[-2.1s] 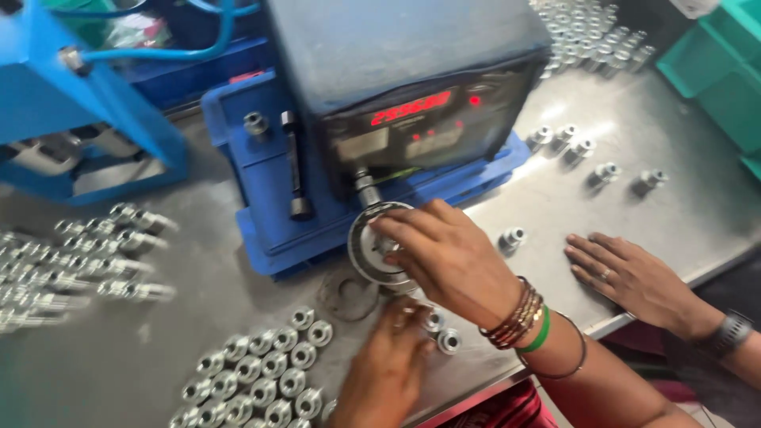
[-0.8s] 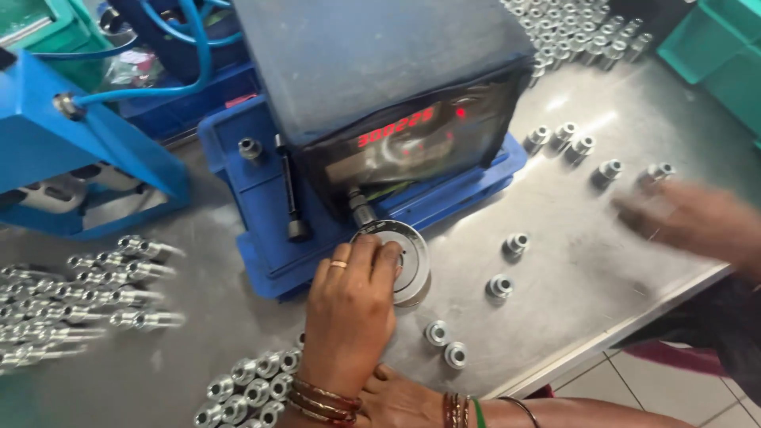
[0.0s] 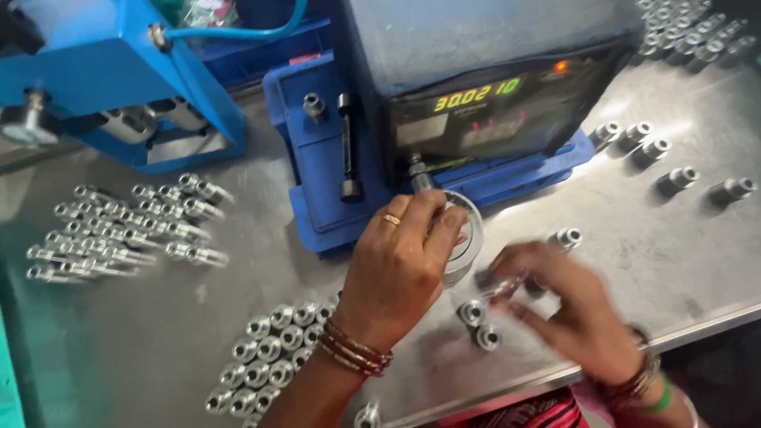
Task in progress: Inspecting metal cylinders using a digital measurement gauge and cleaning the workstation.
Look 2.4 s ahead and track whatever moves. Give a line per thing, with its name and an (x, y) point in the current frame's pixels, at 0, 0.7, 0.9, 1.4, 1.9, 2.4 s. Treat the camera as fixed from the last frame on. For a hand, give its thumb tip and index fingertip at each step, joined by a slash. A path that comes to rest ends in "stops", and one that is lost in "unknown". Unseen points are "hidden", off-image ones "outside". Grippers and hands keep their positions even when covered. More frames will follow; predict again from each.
small metal cylinder: (535, 285) (535, 285) (535, 285) (541, 253) hidden hidden
left hand: (446, 239)/(455, 211) (434, 302)/(434, 284) (420, 262)/(415, 244) (448, 252)/(445, 228) (452, 251)/(450, 224) (460, 249)/(452, 227)
right hand: (494, 315)/(487, 283) (458, 258)/(440, 213) (468, 345)/(461, 310) (547, 269)/(537, 244) (678, 164)/(726, 120) (622, 152)/(705, 100)

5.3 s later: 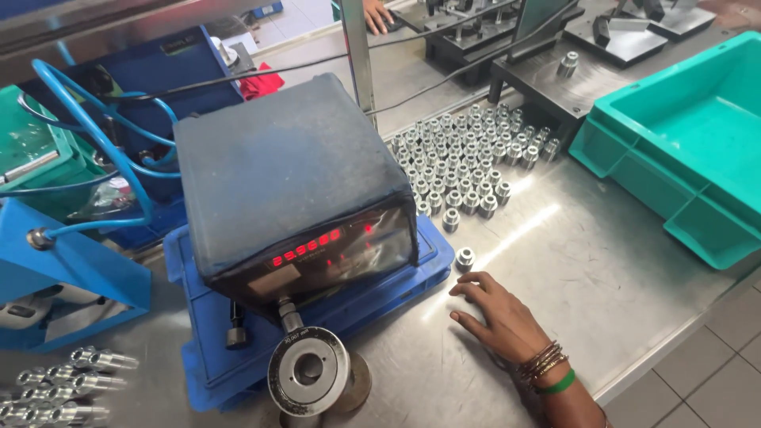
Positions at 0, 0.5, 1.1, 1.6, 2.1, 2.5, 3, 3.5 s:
small metal cylinder: hidden hidden outside outside outside (345, 367) (338, 368) (336, 368)
right hand: (452, 316)/(452, 293) (452, 306)/(453, 295) (451, 304)/(456, 294) outside outside (313, 419)/(304, 377) outside/(288, 388) (423, 351)/(423, 333)

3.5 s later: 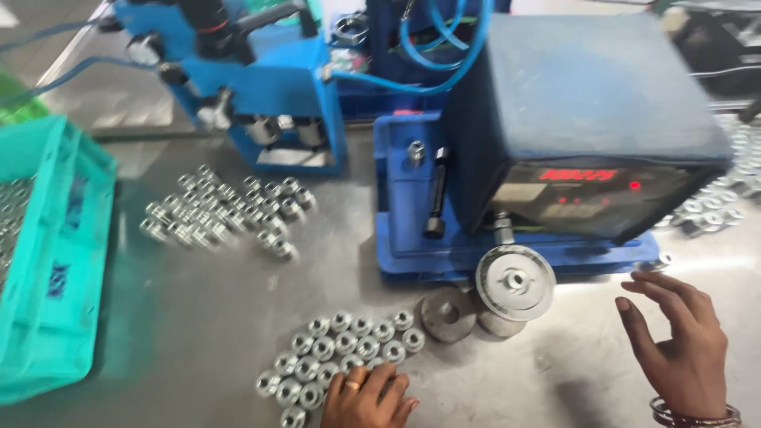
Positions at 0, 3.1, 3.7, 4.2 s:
small metal cylinder: (515, 281) hidden (538, 258) (572, 286)
right hand: (621, 303)/(630, 288) (713, 5)/outside outside outside

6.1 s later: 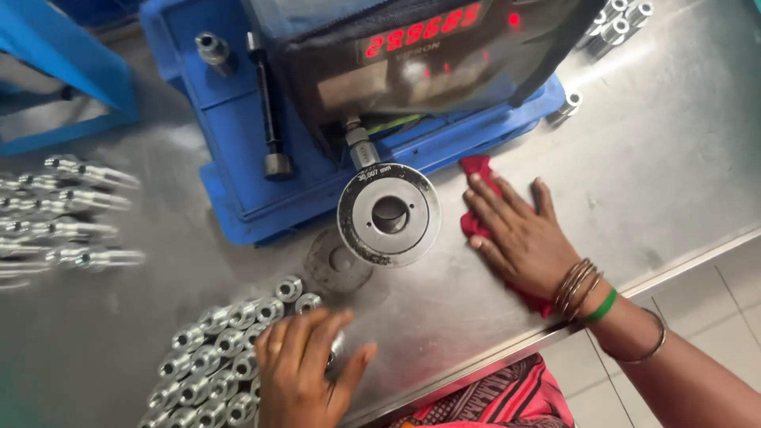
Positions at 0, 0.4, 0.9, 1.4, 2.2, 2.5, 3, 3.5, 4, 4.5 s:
red cloth: (493, 226) (535, 217) (535, 217) (535, 217) (535, 217) (535, 217) (535, 217) (535, 217) (509, 277) (711, 149)
left hand: (367, 347)/(340, 312) (417, 284)/(326, 202) (437, 255)/(345, 174) (413, 238)/(358, 181) (403, 245)/(371, 195) (395, 246)/(389, 210) (388, 247)/(390, 219) (389, 244)/(391, 216) (401, 242)/(396, 215) (412, 242)/(406, 214)
right hand: (473, 244)/(467, 194) (434, 247)/(435, 179) (432, 258)/(430, 179) (421, 273)/(413, 215) (423, 282)/(409, 226) (425, 279)/(412, 224) (420, 278)/(414, 241) (419, 273)/(415, 236) (472, 231)/(466, 184) (708, 102)/(732, 69)

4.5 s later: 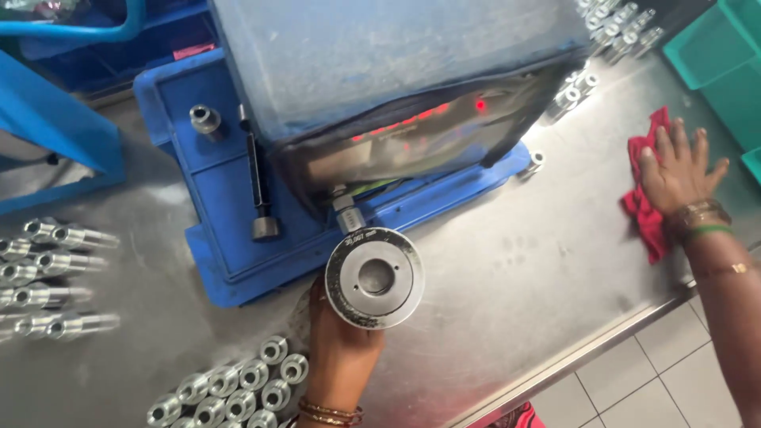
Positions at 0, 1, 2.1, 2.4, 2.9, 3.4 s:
red cloth: (644, 196) (662, 226) outside outside (211, 254) (218, 134)
small metal cylinder: hidden hidden hidden (310, 426) (321, 398) (339, 405)
left hand: (378, 299)/(372, 272) (379, 306)/(360, 271) outside unknown
right hand: (637, 156)/(654, 128) (655, 187)/(688, 166) outside/(273, 410) outside/(297, 357) (322, 427)/(305, 382) outside/(325, 388)

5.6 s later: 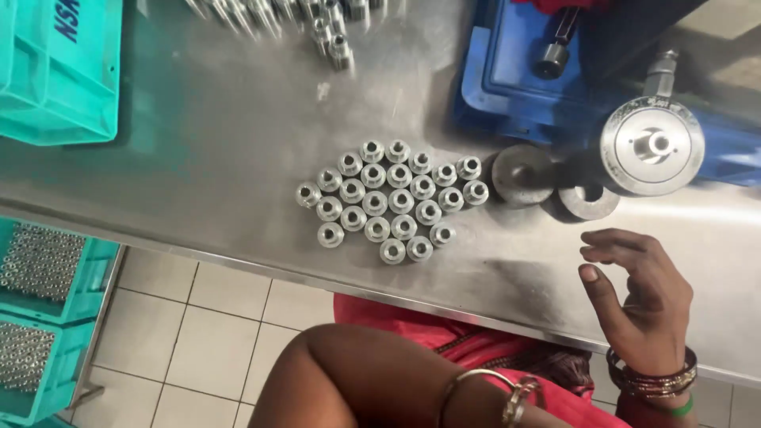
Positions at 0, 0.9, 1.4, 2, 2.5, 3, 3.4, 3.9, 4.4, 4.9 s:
small metal cylinder: (653, 145) (653, 145) (653, 145) (653, 145) (653, 145) (677, 168) (740, 251) outside stops
small metal cylinder: (476, 191) (476, 191) (476, 191) (476, 191) (476, 191) (506, 204) (532, 214) (597, 195) (670, 173) (663, 173)
small metal cylinder: (468, 169) (468, 169) (468, 169) (468, 169) (468, 169) (468, 169) (468, 169) (468, 169) (468, 169) (482, 190)
right hand: (589, 277)/(595, 262) (556, 287)/(559, 278) (564, 279)/(569, 277) (562, 278)/(564, 272) (597, 231)/(606, 219) (664, 180)/(702, 152) (744, 256)/outside outside (689, 181)/(711, 134) (656, 194)/(655, 158)

